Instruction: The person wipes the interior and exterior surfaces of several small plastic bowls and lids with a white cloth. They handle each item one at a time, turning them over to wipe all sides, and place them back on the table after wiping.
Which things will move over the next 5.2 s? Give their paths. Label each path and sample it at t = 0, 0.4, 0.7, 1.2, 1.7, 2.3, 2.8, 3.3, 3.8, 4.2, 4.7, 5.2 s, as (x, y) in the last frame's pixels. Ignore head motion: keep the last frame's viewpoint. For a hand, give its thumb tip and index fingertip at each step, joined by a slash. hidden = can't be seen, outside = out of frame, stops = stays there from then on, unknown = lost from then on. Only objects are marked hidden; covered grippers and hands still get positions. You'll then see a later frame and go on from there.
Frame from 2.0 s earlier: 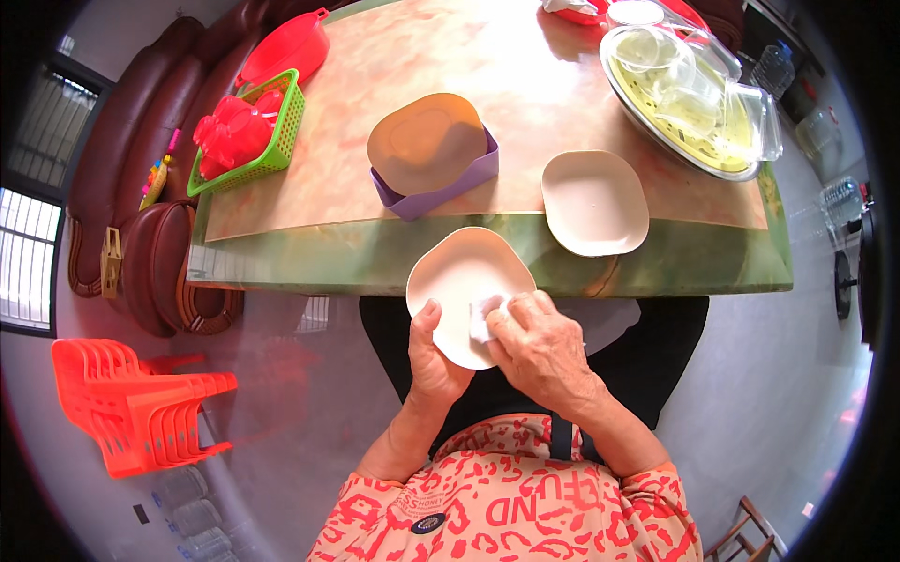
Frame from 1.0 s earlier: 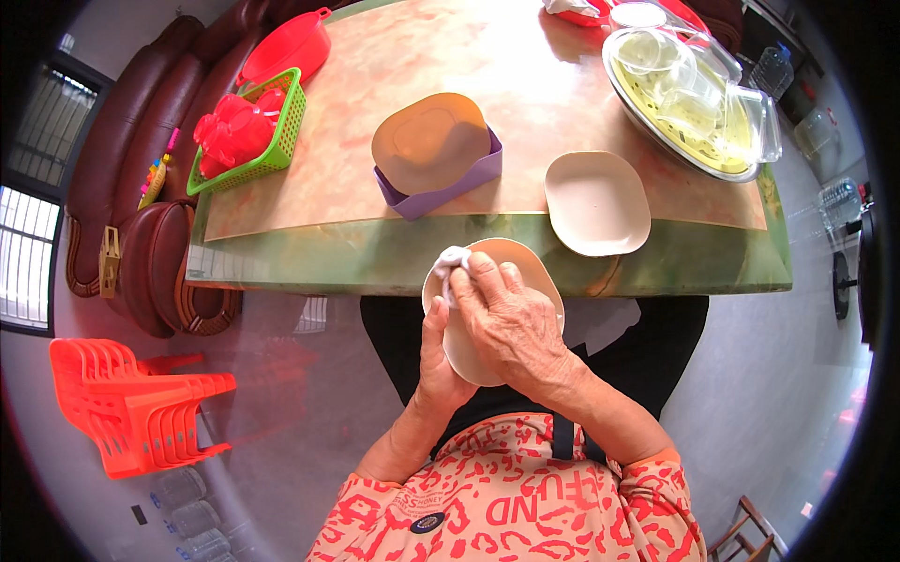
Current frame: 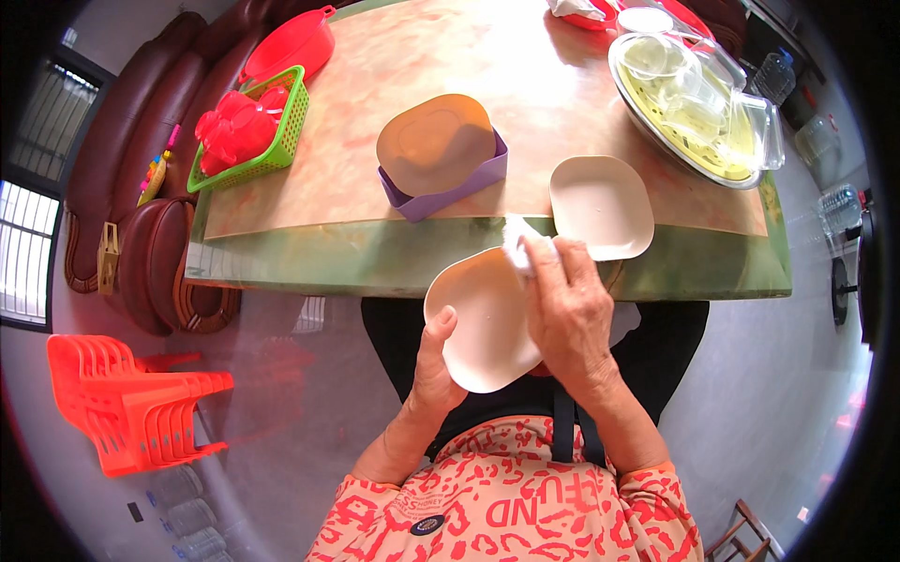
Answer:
beige square plastic bowl: (487, 319) (498, 303) (478, 301) (475, 295) (483, 290) (485, 283) (416, 152) (422, 147) (394, 154) (438, 149) stops
white cloth: (520, 243) (438, 293) (469, 329) (489, 337) (475, 274) (506, 312) (525, 327) (518, 320) (512, 309) (531, 318) (536, 322) (563, 328)
left hand: (447, 309)/(478, 282) (431, 301)/(472, 278) (431, 295)/(460, 273) (432, 296)/(443, 274) (422, 288)/(447, 265) (444, 283)/(446, 260) (358, 169)/(347, 148) (375, 154)/(373, 132) (345, 163)/(346, 137) (390, 150)/(382, 130) (405, 156)/(383, 136) (555, 215)/(533, 213)
right hand: (537, 277)/(532, 239) (467, 331)/(451, 297) (501, 342)/(487, 312) (508, 351)/(508, 334) (493, 304)/(483, 263) (521, 323)/(517, 308) (543, 337)/(527, 318) (525, 330)/(522, 328) (524, 318)/(518, 315) (548, 328)/(536, 310) (552, 332)/(541, 313) (578, 342)/(570, 319)

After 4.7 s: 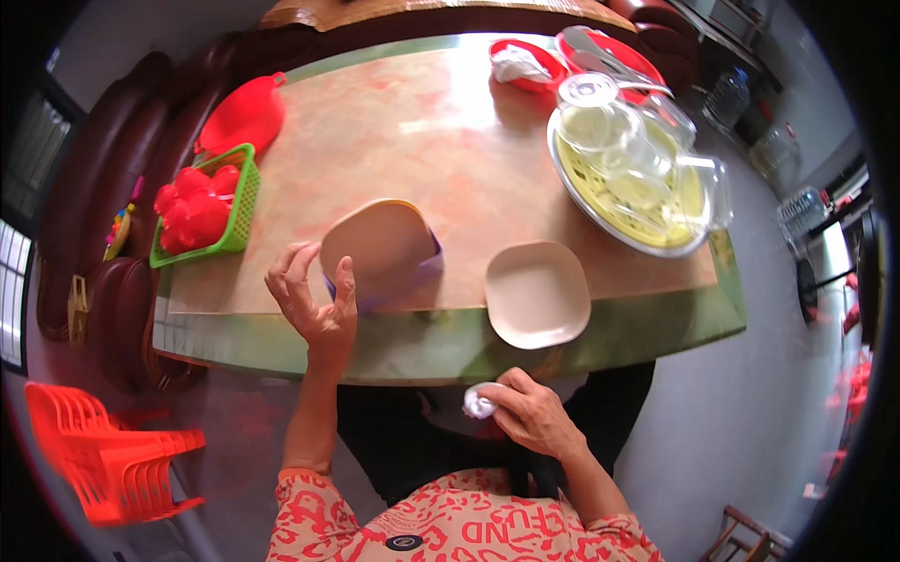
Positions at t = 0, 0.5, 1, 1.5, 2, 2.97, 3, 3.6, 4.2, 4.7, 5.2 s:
beige square plastic bowl: (537, 294) (537, 290) (541, 275) (481, 339) (482, 384) (482, 404) (481, 404) (471, 393) (470, 396) (468, 395) (475, 401)
white cloth: (480, 400) (506, 403) (518, 400) (507, 359) (483, 373) (493, 357) (493, 357) (548, 414) (532, 438) (468, 359) (450, 368)
left hand: (346, 259)/(323, 245) (495, 298)/(473, 298) (476, 247)/(470, 247) (446, 350)/(440, 320) (427, 369)/(463, 351) (462, 411)/(445, 356) (464, 412)/(444, 356) (429, 371)/(422, 373) (434, 397)/(438, 363) (452, 406)/(450, 365) (443, 404)/(442, 362)
right hand: (496, 408)/(484, 393) (522, 414)/(512, 396) (528, 409)/(523, 397) (519, 366)/(527, 340) (500, 380)/(500, 357) (500, 370)/(497, 349) (501, 370)/(496, 349) (526, 404)/(538, 387) (526, 396)/(521, 390) (479, 382)/(473, 359) (457, 400)/(451, 369)

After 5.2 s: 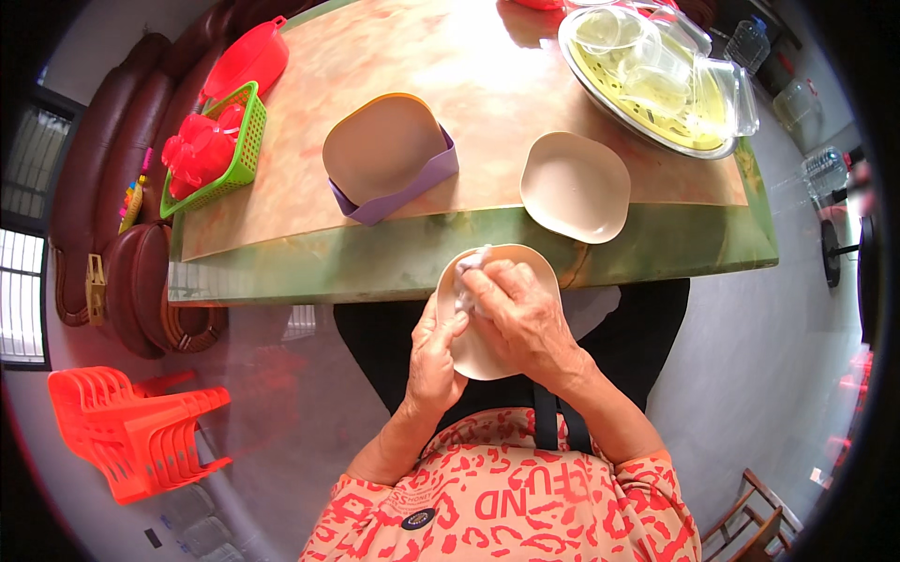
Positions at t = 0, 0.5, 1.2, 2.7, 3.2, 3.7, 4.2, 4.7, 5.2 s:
beige square plastic bowl: (496, 311) (496, 309) (465, 278) (481, 269) (481, 270) (483, 270) (485, 268) (482, 256) (442, 284)
white cloth: (468, 274) (453, 254) (508, 265) (510, 248) (478, 244) (510, 292) (463, 304) (491, 313) (451, 344)
left hand: (462, 317)/(460, 273) (434, 294)/(451, 265) (439, 283)/(429, 258) (450, 267)/(449, 241) (453, 266)/(448, 240) (452, 263)/(450, 237) (452, 265)/(451, 238) (426, 297)/(442, 231) (401, 322)/(451, 257)
right hand: (478, 311)/(470, 274) (462, 299)/(459, 266) (511, 294)/(515, 282) (521, 285)/(516, 254) (499, 277)/(486, 248) (530, 320)/(532, 307) (484, 344)/(476, 324) (498, 327)/(496, 312) (461, 372)/(456, 353)

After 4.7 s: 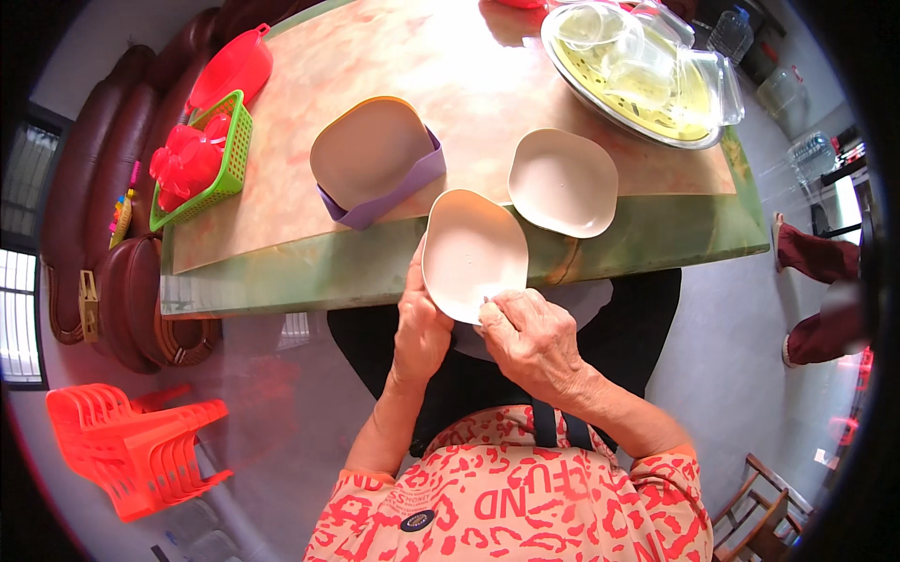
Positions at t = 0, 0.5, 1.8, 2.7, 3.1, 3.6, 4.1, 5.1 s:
beige square plastic bowl: (474, 256) (435, 285) (456, 319) (467, 326) (466, 332) (448, 308) (458, 314) (466, 297)
white cloth: (485, 312) (446, 345) (458, 258) (473, 238) (419, 238) (494, 265) (450, 264) (402, 281)
left hand: (420, 298)/(433, 232) (396, 324)/(442, 258) (381, 322)/(448, 267) (390, 316)/(464, 272) (398, 316)/(455, 269) (385, 315)/(439, 274) (382, 309)/(450, 265) (364, 298)/(435, 265)
right hand: (493, 326)/(491, 311) (458, 373)/(452, 353) (463, 296)/(457, 256) (474, 265)/(477, 243) (433, 286)/(425, 259) (493, 289)/(498, 271) (454, 289)/(457, 251) (422, 323)/(401, 290)

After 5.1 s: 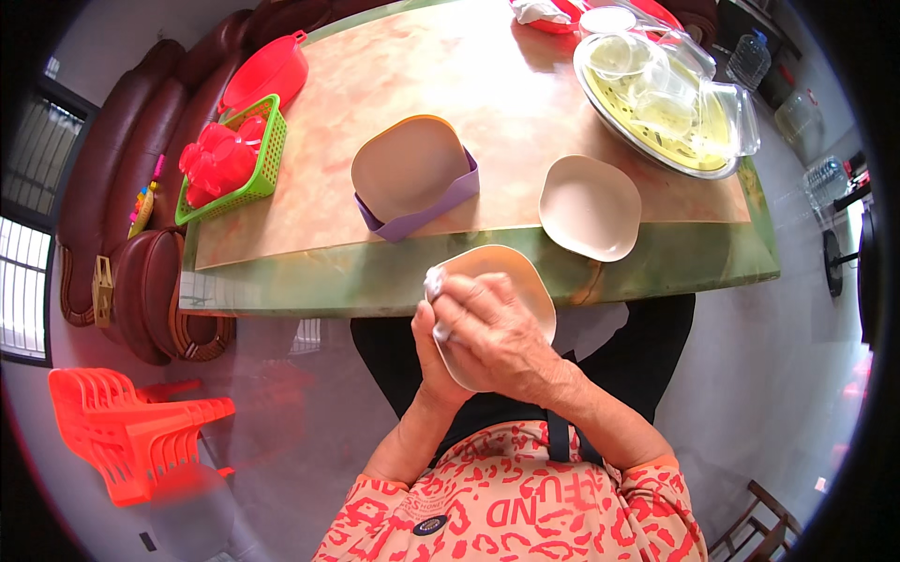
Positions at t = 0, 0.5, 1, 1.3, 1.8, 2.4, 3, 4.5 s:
beige square plastic bowl: (495, 312) (483, 315) (476, 316) (467, 313) (485, 320) (507, 327) (514, 348) (490, 317)
white cloth: (436, 292) (473, 274) (501, 335) (482, 303) (454, 295) (444, 281) (532, 288) (507, 372)
left hand: (396, 307)/(467, 280) (416, 304)/(478, 270) (407, 306)/(468, 278) (398, 306)/(464, 272) (401, 308)/(465, 275) (432, 320)/(477, 287) (490, 356)/(516, 292) (481, 311)/(496, 296)
right hand: (451, 334)/(436, 300) (485, 307)/(478, 271) (502, 358)/(513, 338) (487, 327)/(487, 296) (471, 324)/(458, 285) (463, 328)/(454, 292) (533, 294)/(537, 277) (524, 371)/(518, 336)

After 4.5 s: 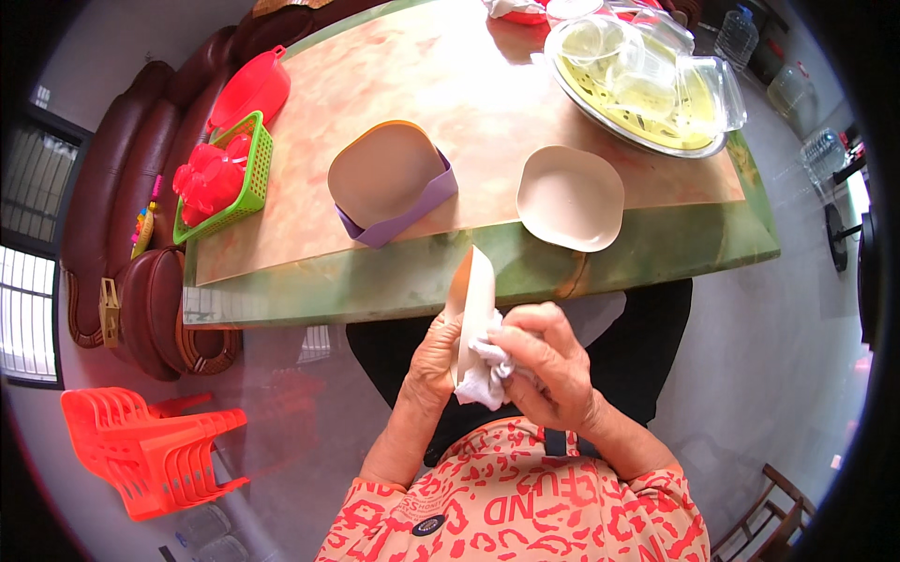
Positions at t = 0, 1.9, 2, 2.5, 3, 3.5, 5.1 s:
beige square plastic bowl: (474, 316) (486, 298) (487, 299) (460, 307) (480, 321) (487, 290) (483, 277)
white cloth: (485, 371) (437, 331) (438, 334) (480, 295) (464, 287) (444, 338) (435, 340)
left hand: (464, 311)/(480, 295) (476, 355)/(470, 318) (475, 359)/(467, 317) (436, 330)/(452, 289) (436, 319)/(468, 284) (385, 321)/(486, 284) (458, 344)/(460, 305)
right hand: (505, 369)/(491, 335) (459, 355)/(444, 310) (452, 367)/(432, 326) (483, 327)/(488, 279) (477, 313)/(466, 273) (469, 350)/(454, 334) (461, 340)/(444, 312)

